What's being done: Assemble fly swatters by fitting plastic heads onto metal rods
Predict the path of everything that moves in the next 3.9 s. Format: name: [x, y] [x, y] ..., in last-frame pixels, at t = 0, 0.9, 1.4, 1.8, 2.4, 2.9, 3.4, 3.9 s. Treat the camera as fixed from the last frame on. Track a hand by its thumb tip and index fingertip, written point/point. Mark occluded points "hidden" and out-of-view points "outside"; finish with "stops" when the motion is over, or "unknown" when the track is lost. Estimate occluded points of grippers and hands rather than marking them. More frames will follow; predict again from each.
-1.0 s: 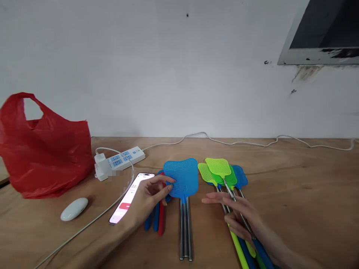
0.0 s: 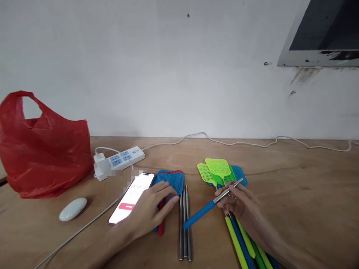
blue handle grip: [199, 214] [180, 212] [168, 226] [173, 231] stops
telescopic metal rod: [228, 191] [221, 194] [235, 212] [230, 222] [182, 227] stops
lime green swatter head: [205, 173] [205, 173] [205, 173] [205, 173] [205, 173] [205, 173] [205, 173] [198, 166]
lime green handle grip: [236, 242] [236, 242] [236, 242] [236, 242] [236, 242] [236, 242] [236, 242] [252, 251]
left hand: [177, 197]/[176, 204] [186, 217]/[178, 221] [178, 199]/[169, 206] [170, 199]/[158, 210] [178, 206]/[172, 214] [181, 214]/[185, 214] [181, 214]/[184, 217] [175, 199]/[182, 196]
right hand: [231, 185]/[227, 191] [229, 189]/[228, 190] [226, 182]/[230, 177] [216, 196]/[221, 201] [217, 202]/[215, 209] [220, 201]/[217, 206] [220, 208]/[215, 202] [223, 208]/[216, 199]

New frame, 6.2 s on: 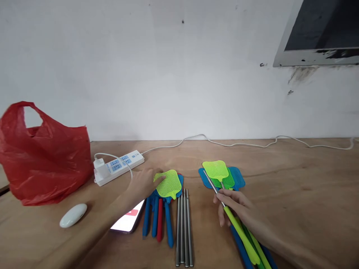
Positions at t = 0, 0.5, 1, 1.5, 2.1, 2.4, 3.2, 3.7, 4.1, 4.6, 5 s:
lime green handle grip: [242, 235] [206, 215] [192, 210] [194, 228] [162, 215] [161, 210] [162, 203] [161, 204] stops
telescopic metal rod: [214, 188] [231, 188] [223, 196] [213, 225] [219, 206] [210, 207] [212, 207] [207, 214] [209, 218] [206, 228] [200, 217]
left hand: [167, 175]/[166, 173] [180, 195]/[184, 192] [188, 212]/[183, 223] [187, 233]/[181, 241] [157, 220]/[155, 221] [162, 215]/[152, 234] [170, 219]/[165, 230] [182, 219]/[182, 215] [190, 225]/[185, 234] [179, 233]/[172, 246] [165, 231]/[158, 244]
right hand: [215, 190]/[213, 203] [226, 185]/[223, 192] [222, 194]/[223, 180] [213, 230]/[213, 228] [233, 208]/[228, 208] [221, 209]/[219, 210] [223, 210]/[217, 210] [219, 218]/[210, 212] [223, 211]/[212, 205] [232, 209]/[226, 214] [241, 205]/[229, 202]

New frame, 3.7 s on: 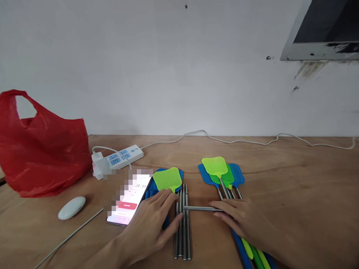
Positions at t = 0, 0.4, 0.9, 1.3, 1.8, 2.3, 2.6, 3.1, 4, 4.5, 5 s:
telescopic metal rod: [206, 209] [207, 215] [205, 224] [200, 211] [207, 215] [212, 212] [204, 216] [186, 200] [194, 207] [197, 199] [188, 202]
left hand: [180, 214]/[180, 210] [189, 220]/[183, 228] [177, 228]/[170, 240] [163, 225]/[156, 238] [174, 220]/[165, 234] [179, 217]/[174, 234] [174, 226]/[166, 243] [160, 213]/[157, 231] [161, 221]/[165, 228] [168, 216]/[169, 230] [176, 220]/[172, 241]
right hand: [218, 213]/[209, 207] [222, 207]/[211, 201] [232, 206]/[225, 210] [240, 201]/[228, 198] [227, 213]/[214, 210] [225, 216]/[224, 224] [230, 222]/[228, 222] [230, 214]/[228, 213] [248, 196]/[228, 206] [243, 193]/[230, 214] [224, 194]/[219, 220]

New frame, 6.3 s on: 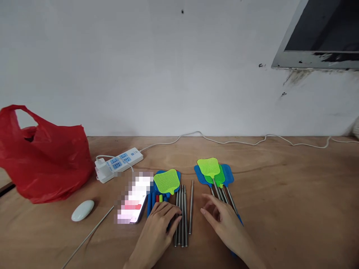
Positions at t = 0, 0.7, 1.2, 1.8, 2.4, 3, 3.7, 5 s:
lime green swatter head: [209, 167] [209, 167] [209, 167] [209, 167] [209, 167] [209, 167] [211, 158] [231, 158]
lime green handle grip: [230, 231] [230, 231] [230, 231] [230, 231] [230, 231] [230, 231] [248, 239] [235, 249]
telescopic metal rod: [217, 190] [217, 190] [217, 190] [217, 190] [217, 190] [217, 190] [223, 185] [230, 198]
left hand: [179, 215]/[182, 217] [173, 267]/[190, 221] [180, 245]/[192, 219] [191, 240]/[200, 215] [194, 237]/[201, 214] [195, 231]/[201, 213] [194, 231]/[201, 215] [191, 231]/[196, 216]
right hand: [204, 209]/[200, 198] [222, 195]/[216, 191] [221, 193]/[217, 193] [217, 204]/[207, 201] [218, 198]/[219, 198] [220, 203]/[225, 205] [224, 195]/[223, 192] [225, 189]/[228, 192]

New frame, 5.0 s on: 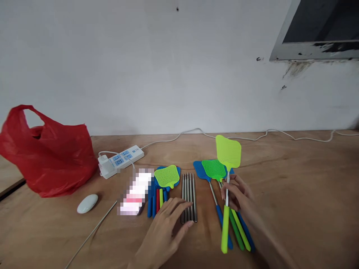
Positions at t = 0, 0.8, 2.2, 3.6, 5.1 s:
lime green swatter head: [228, 152] [243, 175] [250, 178] [263, 191] [240, 171]
lime green handle grip: [225, 229] [183, 209] [171, 212] hidden [174, 218]
telescopic metal rod: [227, 189] [209, 195] [201, 203] [201, 211] [204, 196]
left hand: [189, 222]/[194, 207] [183, 218]/[184, 220] [184, 223]/[184, 230] [180, 223]/[179, 231] [183, 219]/[181, 228]
right hand: [222, 181]/[225, 184] [226, 177]/[216, 184] [226, 180]/[225, 195] [228, 190]/[214, 203] [212, 189]/[208, 187]

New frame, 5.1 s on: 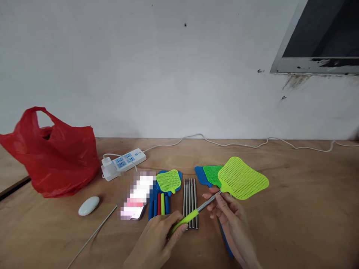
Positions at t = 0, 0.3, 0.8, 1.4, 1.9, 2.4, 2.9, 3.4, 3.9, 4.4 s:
lime green swatter head: [243, 179] [245, 178] [242, 180] [244, 169] [216, 169] [194, 183] [185, 195] [177, 199] stops
lime green handle grip: [185, 220] [187, 222] [194, 220] [162, 205] [161, 199] [161, 212] [161, 212] [161, 212] [161, 212] hidden
telescopic metal rod: [208, 202] [211, 202] [213, 205] [219, 215] [226, 224] [213, 207] [207, 212] [200, 213] [200, 217] [199, 213]
left hand: [185, 225]/[182, 234] [187, 229]/[183, 238] [189, 230]/[189, 241] [161, 205]/[152, 224] [165, 205]/[156, 226] [164, 201]/[157, 216] [164, 195]/[165, 203] [168, 198]/[163, 209] [165, 198]/[161, 212] [168, 198]/[166, 213]
right hand: [215, 195]/[211, 193] [221, 191]/[214, 192] [220, 192]/[216, 196] [231, 186]/[226, 190] [220, 190]/[212, 200] [210, 203]/[202, 207] [205, 211]/[201, 224] [200, 214]/[200, 227] [197, 216]/[200, 239] [197, 214]/[199, 231]

